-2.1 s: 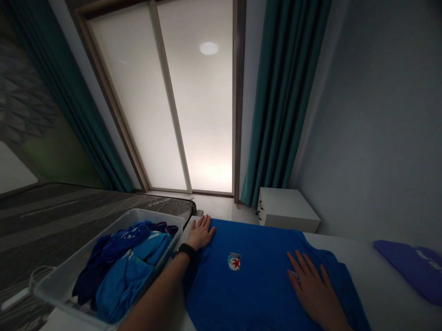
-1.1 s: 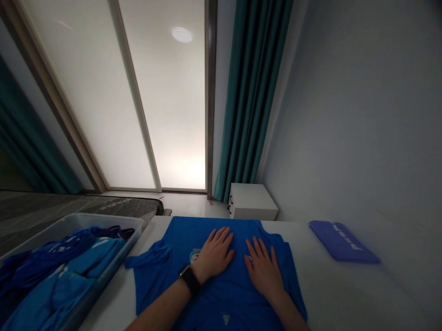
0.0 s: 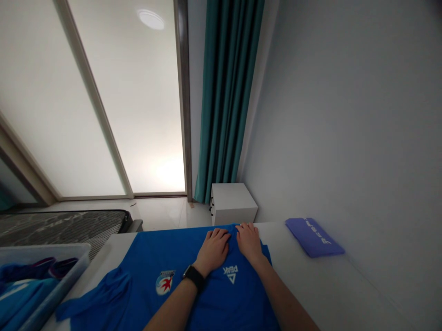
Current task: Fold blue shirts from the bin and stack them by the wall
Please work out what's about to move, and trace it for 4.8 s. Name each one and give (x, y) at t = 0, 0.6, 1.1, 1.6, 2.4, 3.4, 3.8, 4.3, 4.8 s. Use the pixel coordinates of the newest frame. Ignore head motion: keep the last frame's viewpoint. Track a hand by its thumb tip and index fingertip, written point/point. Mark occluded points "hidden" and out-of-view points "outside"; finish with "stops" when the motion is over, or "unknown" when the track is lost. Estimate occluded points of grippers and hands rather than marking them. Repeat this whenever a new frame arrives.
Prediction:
blue T-shirt with chest logos: (193, 280) (191, 283) (190, 283) (189, 282) (191, 280) (198, 287) (198, 289) (198, 291) (195, 294)
left hand: (227, 244)/(232, 236) (231, 244)/(230, 230) (230, 244)/(230, 230) (231, 245)/(230, 231) (231, 244)/(230, 230) (175, 242)/(173, 229) (161, 246)/(155, 233) (170, 253)/(165, 237) (163, 256)/(161, 238)
right hand: (239, 232)/(235, 228) (251, 234)/(251, 227) (270, 248)/(264, 244) (250, 228)/(253, 230) (244, 228)/(243, 224) (232, 243)/(237, 229) (232, 246)/(237, 231) (212, 247)/(220, 231) (210, 251)/(216, 234)

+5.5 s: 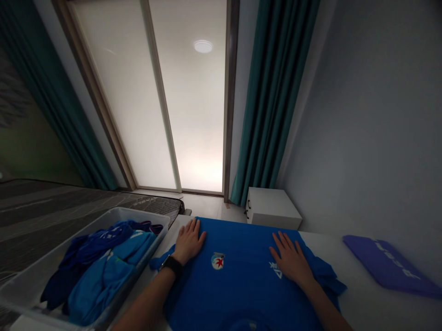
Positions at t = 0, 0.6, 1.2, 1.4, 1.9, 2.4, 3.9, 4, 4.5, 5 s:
blue T-shirt with chest logos: (243, 274) (245, 274) (245, 275) (244, 277) (247, 279) (249, 284) (248, 291) (248, 291) (248, 291) (248, 284)
left hand: (204, 232)/(199, 221) (204, 227)/(199, 217) (237, 258)/(234, 239) (231, 261)/(228, 241) (239, 302)/(238, 270) outside/(241, 291) outside/(237, 316) outside/(238, 315) (221, 327)/(230, 293) (213, 300)/(216, 268)
right hand: (270, 248)/(274, 234) (270, 249)/(274, 234) (251, 257)/(257, 240) (250, 263)/(257, 244) (252, 285)/(257, 261) unknown

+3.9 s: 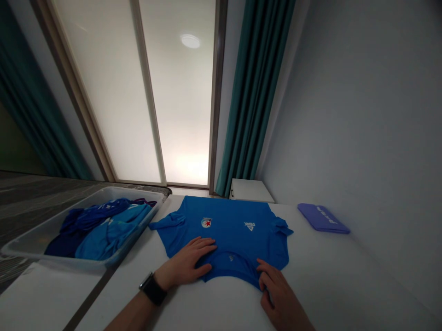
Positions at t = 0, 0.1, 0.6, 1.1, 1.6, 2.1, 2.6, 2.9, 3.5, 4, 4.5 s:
blue T-shirt with chest logos: (228, 234) (228, 234) (228, 234) (228, 234) (230, 243) (229, 247) (229, 247) (230, 247) (230, 246) (228, 239) (224, 237)
left hand: (210, 268)/(220, 247) (211, 268)/(221, 247) (209, 254)/(215, 235) (202, 245)/(204, 227) (201, 256)/(204, 234) (200, 263)/(203, 239) (201, 263)/(205, 241) (219, 286)/(224, 253) (206, 252)/(214, 242) (179, 223)/(185, 220) (142, 213)/(156, 210)
right hand: (267, 293)/(259, 291) (267, 295)/(258, 292) (259, 252)/(249, 241) (247, 250)/(247, 233) (250, 267)/(250, 243) unknown

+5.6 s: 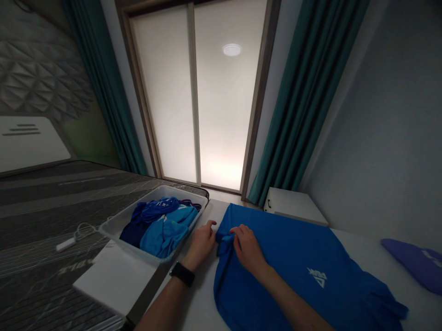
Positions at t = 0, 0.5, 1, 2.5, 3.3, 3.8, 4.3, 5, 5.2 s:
blue T-shirt with chest logos: (285, 267) (288, 267) (287, 265) (290, 269) stops
left hand: (213, 231)/(219, 225) (220, 228)/(223, 226) (227, 216)/(232, 215) (224, 222)/(229, 219) (221, 222)/(227, 218) (228, 229)/(233, 219) (244, 314)/(250, 263) unknown
right hand: (237, 238)/(229, 235) (234, 242)/(228, 244) (246, 232)/(244, 229) (256, 279)/(238, 272) (255, 309)/(246, 313) outside/(245, 321) outside/(249, 325) (257, 305)/(253, 304) (265, 245)/(262, 246)

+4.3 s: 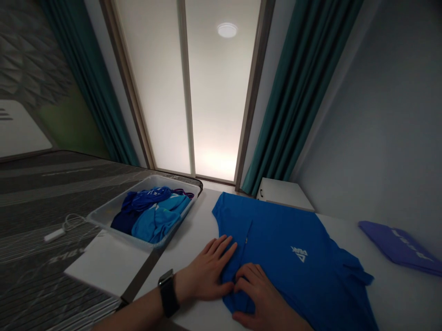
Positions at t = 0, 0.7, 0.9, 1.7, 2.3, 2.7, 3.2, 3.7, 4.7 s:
right hand: (236, 320)/(236, 297) (243, 280)/(240, 280) (254, 229)/(251, 230) (248, 208)/(246, 206) (252, 216)/(249, 209) (226, 229)/(226, 218) (215, 240)/(219, 224) (229, 205)/(231, 204) (218, 219)/(219, 208)

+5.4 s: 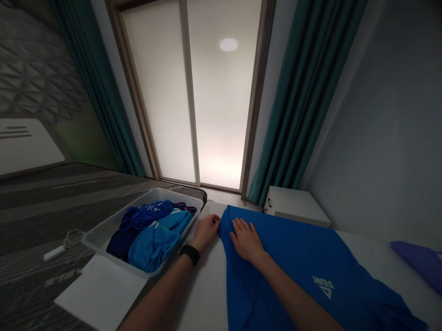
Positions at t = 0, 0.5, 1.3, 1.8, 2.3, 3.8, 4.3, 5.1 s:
blue T-shirt with chest logos: (290, 274) (289, 265) (284, 250) stops
left hand: (216, 221)/(220, 221) (226, 207)/(225, 209) (223, 207)/(222, 210) (227, 207)/(226, 209) (225, 205)/(225, 203) (228, 203)/(228, 202) (226, 204)/(231, 202) (228, 205)/(227, 206)
right hand: (231, 232)/(232, 221) (234, 227)/(235, 217) (229, 215)/(229, 208) (234, 215)/(234, 208) stops

